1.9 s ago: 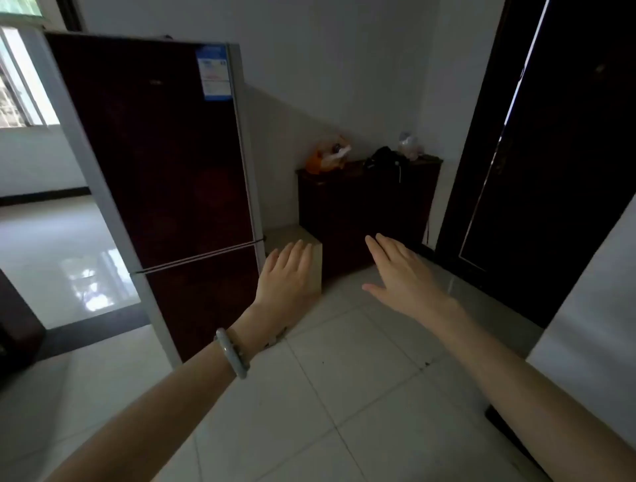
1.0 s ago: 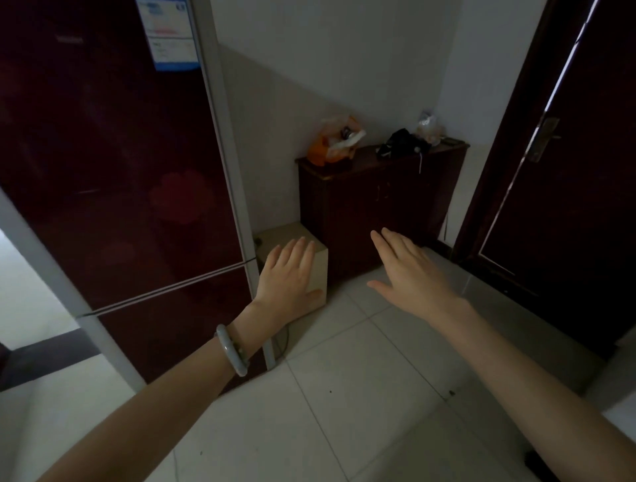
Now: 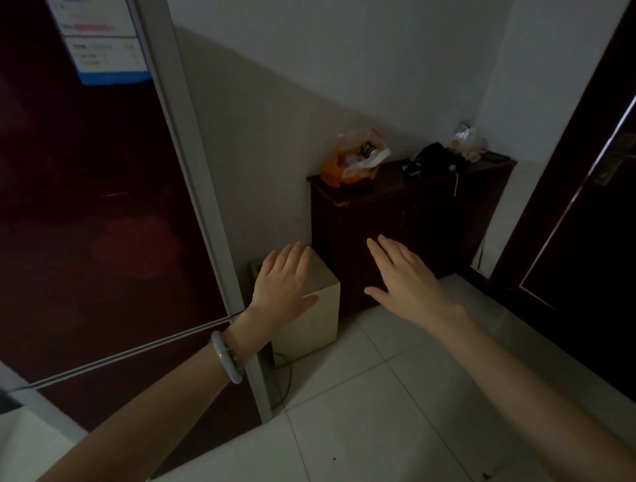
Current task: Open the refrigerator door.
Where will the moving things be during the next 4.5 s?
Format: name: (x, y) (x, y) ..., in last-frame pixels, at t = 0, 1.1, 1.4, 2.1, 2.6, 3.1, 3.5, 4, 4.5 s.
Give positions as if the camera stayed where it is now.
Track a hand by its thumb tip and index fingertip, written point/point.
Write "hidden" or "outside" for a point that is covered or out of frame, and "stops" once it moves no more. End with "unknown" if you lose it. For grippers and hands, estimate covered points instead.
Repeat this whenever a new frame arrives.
maroon upper refrigerator door: (84, 179) (84, 179) (84, 179) (84, 179) (84, 179) (84, 179) (84, 179) (74, 167) (72, 168)
left hand: (319, 292)/(309, 241) (236, 266)/(212, 226) (171, 293)/(131, 255) (83, 323)/(20, 283) (97, 306)/(39, 269) (1, 324)/outside outside outside outside
right hand: (364, 287)/(370, 235) (275, 245)/(269, 202) (214, 254)/(200, 210) (141, 279)/(116, 232) (156, 270)/(132, 226) (80, 282)/(51, 236) outside outside outside

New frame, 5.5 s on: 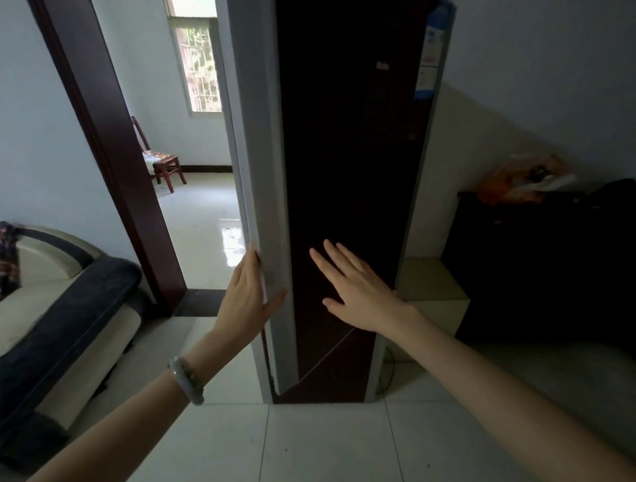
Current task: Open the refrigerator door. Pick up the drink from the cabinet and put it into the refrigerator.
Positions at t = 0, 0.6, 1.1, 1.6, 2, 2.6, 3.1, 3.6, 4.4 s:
maroon upper refrigerator door: (333, 184) (430, 209) (476, 201) (517, 182) (525, 175) stops
left hand: (287, 291)/(258, 243) (434, 370)/(447, 313) (438, 280)/(433, 236) (507, 266)/(509, 224) (546, 262)/(548, 219) (560, 257)/(560, 214) (564, 253)/(562, 214) (611, 293)/(613, 252) outside
right hand: (323, 298)/(313, 246) (457, 359)/(493, 298) (521, 344)/(524, 288) (546, 290)/(560, 243) (586, 273)/(602, 230) (605, 271)/(611, 226) (604, 271)/(612, 225) (631, 298)/outside outside

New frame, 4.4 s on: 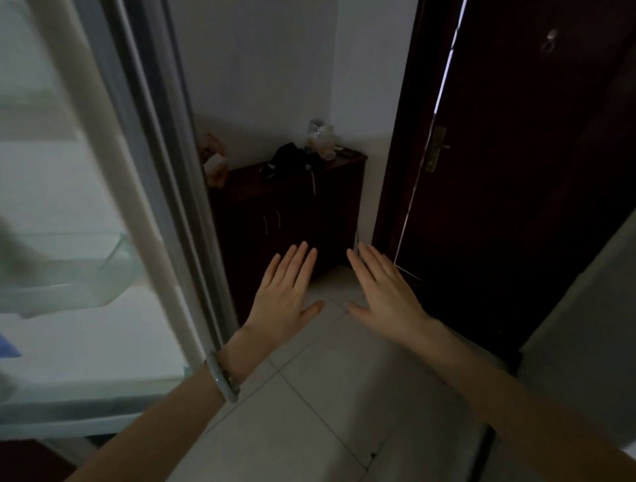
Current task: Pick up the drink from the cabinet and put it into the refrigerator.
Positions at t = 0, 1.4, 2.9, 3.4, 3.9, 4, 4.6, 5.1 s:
blue Pepsi can: (207, 155) (207, 155) (205, 161) (209, 122) (216, 127) (221, 140) (275, 229) (313, 320)
red-capped water bottle: hidden hidden (191, 166) (199, 121) (214, 142) (223, 158) (306, 240) (363, 352)
left hand: (322, 302)/(310, 251) (248, 169)/(226, 154) (191, 169)/(188, 164) (188, 107)/(183, 97) (200, 118)/(189, 103) (208, 137)/(196, 122) (290, 232)/(272, 229) (347, 355)/(328, 363)
right hand: (344, 300)/(350, 245) (273, 172)/(269, 149) (210, 160)/(193, 149) (215, 128)/(202, 112) (230, 136)/(212, 118) (236, 150)/(214, 130) (288, 238)/(266, 234) (330, 326)/(298, 339)

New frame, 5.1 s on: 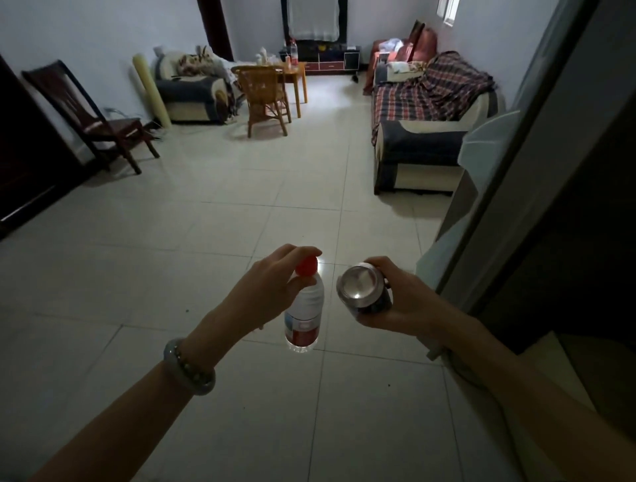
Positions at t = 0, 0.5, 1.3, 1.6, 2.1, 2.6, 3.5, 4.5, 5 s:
blue Pepsi can: (365, 292) (350, 214) (399, 155) (421, 144) (466, 158) (478, 165) (486, 108) (552, 112) (552, 119)
red-capped water bottle: (304, 308) (304, 233) (367, 156) (391, 130) (462, 118) (494, 133) (487, 127) (481, 113) (481, 113)
left hand: (310, 279)/(316, 250) (307, 210)/(310, 190) (373, 143)/(384, 133) (400, 122)/(415, 112) (475, 121)/(491, 112) (517, 147)/(536, 141) (510, 153)/(537, 143) (498, 145)/(521, 137) (449, 117)/(471, 116)
right hand: (353, 318)/(357, 265) (340, 227)/(350, 197) (385, 164)/(406, 143) (407, 150)/(431, 135) (453, 163)/(485, 152) (465, 169)/(496, 160) (473, 111)/(503, 94) (545, 97)/(578, 91) (458, 103)/(485, 61)

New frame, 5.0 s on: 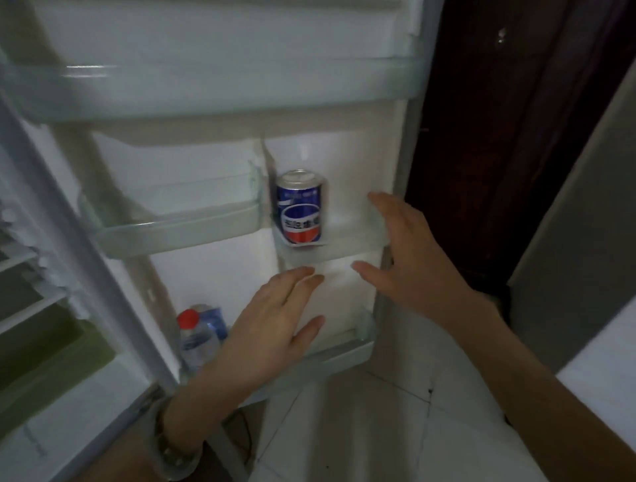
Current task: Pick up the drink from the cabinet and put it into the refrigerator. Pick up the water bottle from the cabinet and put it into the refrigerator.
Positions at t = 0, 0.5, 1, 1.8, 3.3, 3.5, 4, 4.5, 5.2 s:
green-capped water bottle: hidden hidden hidden hidden hidden hidden hidden (245, 174) (245, 128)
red-capped water bottle: hidden hidden hidden hidden hidden hidden hidden (226, 162) (257, 115)
left hand: (324, 315)/(319, 277) (539, 286)/(526, 243) (530, 262)/(527, 222) (417, 211)/(402, 189) (244, 184)/(239, 180) (244, 194)/(232, 187) unknown
right hand: (353, 262)/(370, 190) (556, 282)/(567, 224) (568, 265)/(571, 219) (432, 201)/(428, 177) (245, 155)/(233, 150) (240, 169)/(227, 163) unknown

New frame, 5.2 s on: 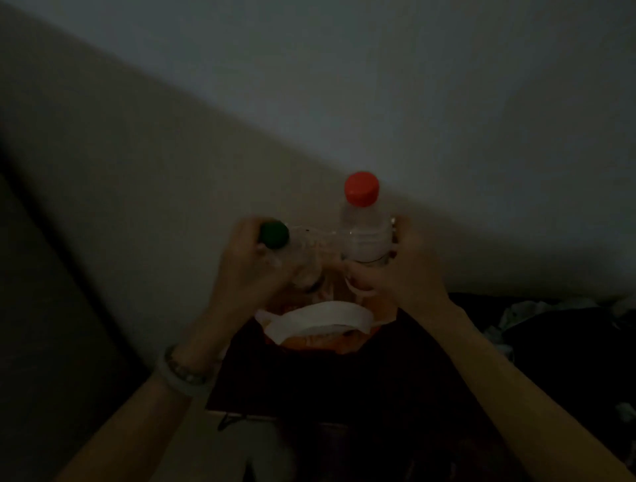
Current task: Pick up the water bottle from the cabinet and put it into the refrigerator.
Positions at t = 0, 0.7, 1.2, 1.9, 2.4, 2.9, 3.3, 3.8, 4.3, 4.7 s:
green-capped water bottle: (290, 258) outside hidden hidden hidden hidden hidden hidden hidden outside
red-capped water bottle: (365, 237) (191, 363) hidden hidden hidden hidden hidden hidden hidden outside
left hand: (304, 246)/(282, 231) outside unknown
right hand: (341, 260)/(370, 225) (167, 475)/(208, 334) unknown

